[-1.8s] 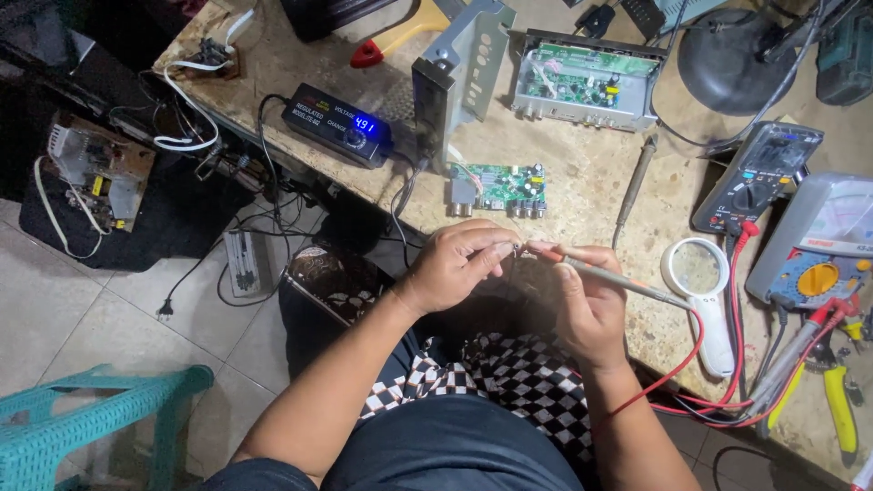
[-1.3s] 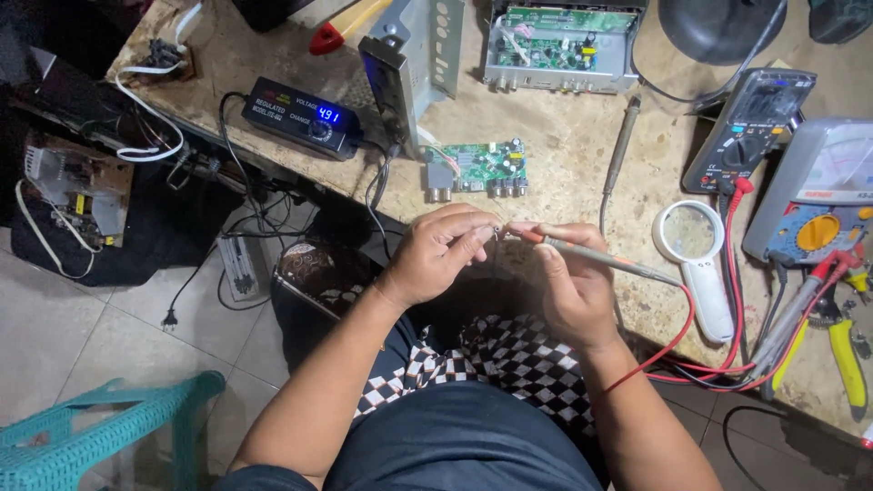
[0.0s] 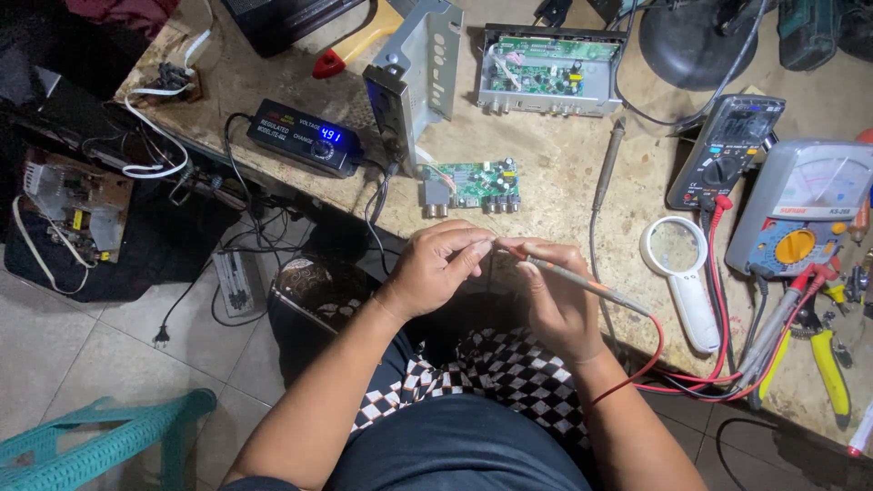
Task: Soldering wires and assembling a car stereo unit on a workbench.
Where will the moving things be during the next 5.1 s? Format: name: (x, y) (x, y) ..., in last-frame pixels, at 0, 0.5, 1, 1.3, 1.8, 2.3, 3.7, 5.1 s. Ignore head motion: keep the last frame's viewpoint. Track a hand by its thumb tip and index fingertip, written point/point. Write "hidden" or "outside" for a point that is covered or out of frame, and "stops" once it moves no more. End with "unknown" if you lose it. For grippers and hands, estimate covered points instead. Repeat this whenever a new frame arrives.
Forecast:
soldering iron with red cord: (580, 281) (577, 278) (575, 276) (572, 272) (572, 271) (573, 272) (571, 271) (571, 243)
thin black wire: (491, 262) (487, 264) hidden hidden hidden hidden hidden (384, 328)
grey power supply lead: (374, 235) (371, 239) (362, 247) (357, 247) (356, 245) (357, 244) (359, 249) (352, 260)
left hand: (487, 242)/(499, 237) (485, 244)/(498, 239) (479, 239)/(493, 234) (481, 248)/(492, 236) (481, 249)/(492, 237) (481, 248)/(492, 237) (480, 248)/(493, 236) (372, 299)/(397, 289)
right hand: (516, 261)/(522, 251) (519, 262)/(523, 250) (515, 258)/(519, 245) (522, 266)/(520, 251) (522, 266)/(520, 252) (524, 266)/(520, 251) (526, 267)/(523, 252) (412, 358)/(417, 356)

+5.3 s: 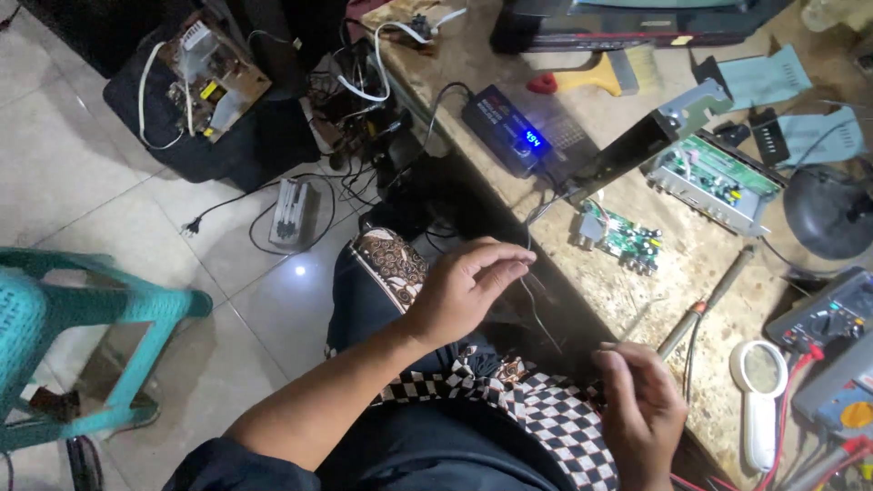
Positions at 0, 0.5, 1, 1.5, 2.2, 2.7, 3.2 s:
thin black wire: (525, 280) (397, 238) (381, 242) (362, 265) (371, 253) (389, 250) hidden
grey power supply lead: (539, 316) (559, 296) (561, 315) (556, 316) (522, 302) stops
left hand: (522, 268)/(532, 257) (396, 209)/(403, 191) (367, 232)/(371, 211) (347, 233)/(350, 211) (383, 295)/(387, 278) (399, 289)/(401, 274) (436, 281)/(441, 269)
right hand: (608, 355)/(600, 354) (687, 339)/(688, 343) (680, 332)/(676, 341) (674, 332)/(674, 351) (698, 346)/(677, 352) (699, 347)/(675, 351) (680, 347)/(667, 350)

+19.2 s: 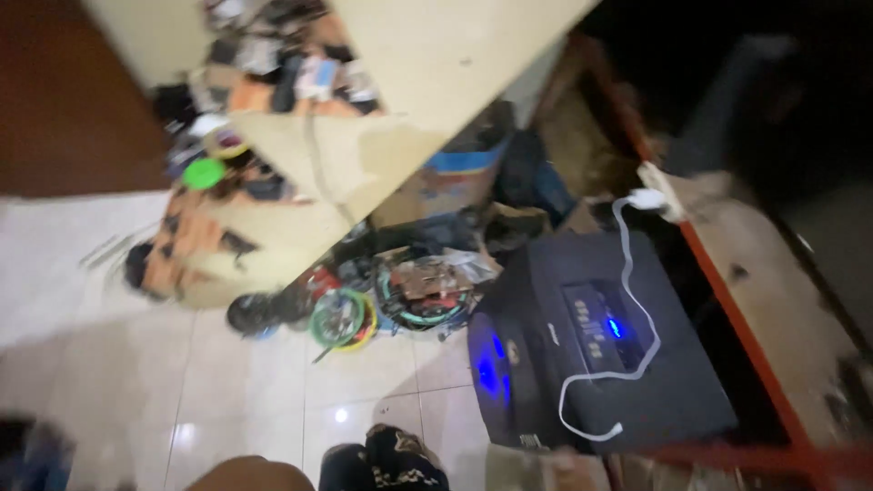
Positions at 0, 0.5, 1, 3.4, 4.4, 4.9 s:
open metal stereo chassis with loose wires: hidden hidden (225, 124) (225, 124) (17, 90) (3, 99)

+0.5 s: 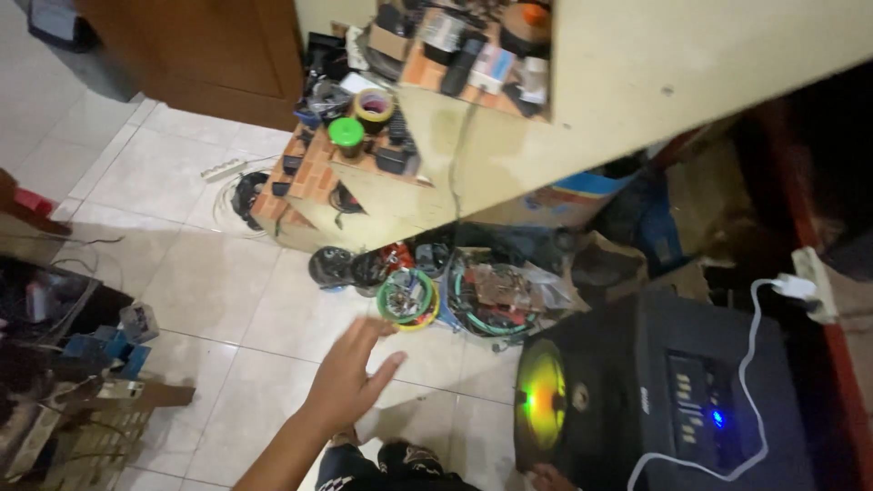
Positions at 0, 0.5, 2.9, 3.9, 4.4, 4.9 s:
open metal stereo chassis with loose wires: hidden (369, 95) (369, 95) (224, 28) (214, 35) (126, 14)
left hand: (403, 356)/(396, 333) (211, 422)/(204, 430) unknown

